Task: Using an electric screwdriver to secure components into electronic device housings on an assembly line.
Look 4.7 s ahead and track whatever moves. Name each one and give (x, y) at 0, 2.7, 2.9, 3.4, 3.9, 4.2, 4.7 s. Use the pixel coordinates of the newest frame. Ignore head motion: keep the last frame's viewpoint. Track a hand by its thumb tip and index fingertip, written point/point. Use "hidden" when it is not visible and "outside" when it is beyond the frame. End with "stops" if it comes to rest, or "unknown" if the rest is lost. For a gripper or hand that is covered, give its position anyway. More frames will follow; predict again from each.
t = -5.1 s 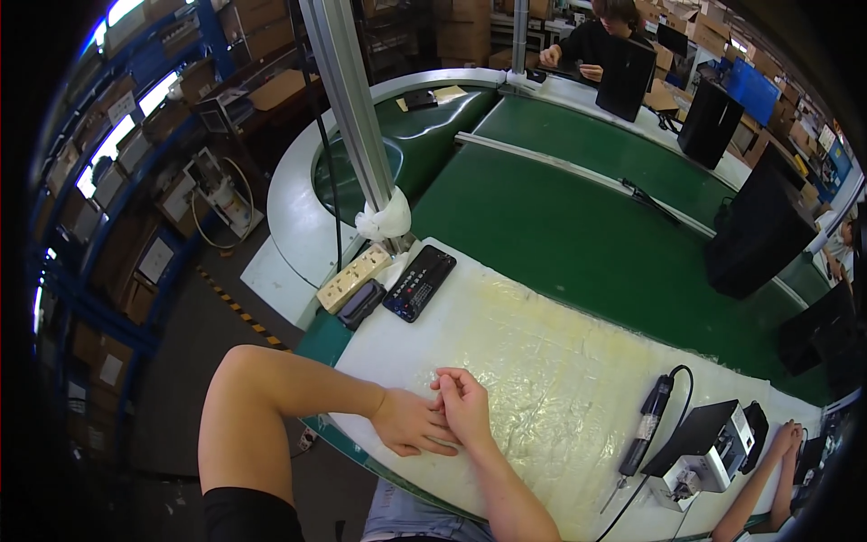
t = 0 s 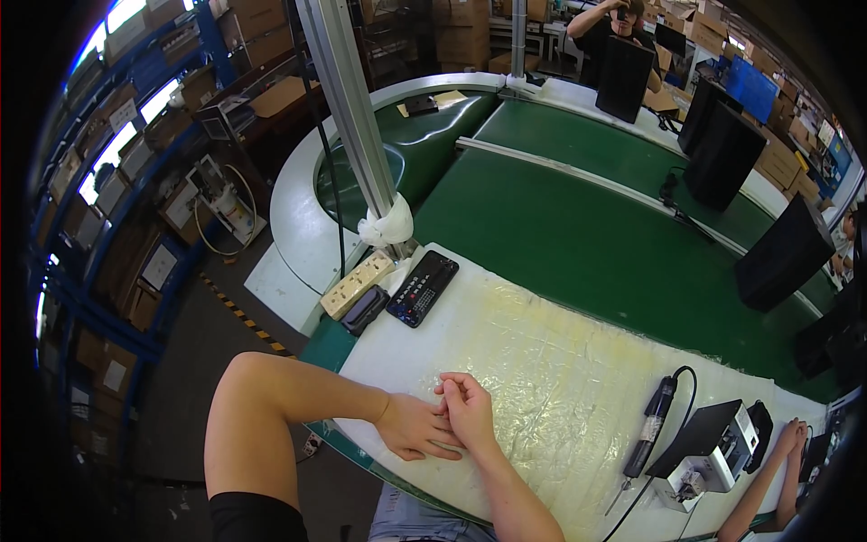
black device housing with power cord: (623, 79) (623, 79) (623, 79) (623, 79) (623, 79) (623, 79) (657, 174)

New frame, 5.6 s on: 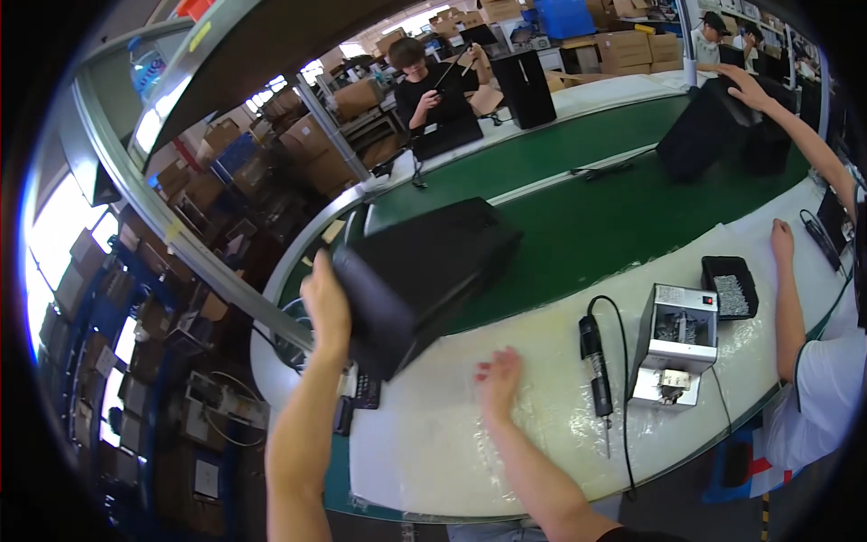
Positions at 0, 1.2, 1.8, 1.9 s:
black device housing with power cord: (417, 282) (460, 453) (494, 462) (494, 462)
black electric screwdriver: (596, 367) (626, 373) (718, 373) (718, 374)
left hand: (321, 258)/(336, 272) (343, 446)/(352, 446) (385, 444)/(384, 460) (384, 445)/(383, 461)
right hand: (495, 359)/(500, 348) (625, 366)/(644, 347) (714, 355)/(751, 335) (713, 359)/(751, 338)

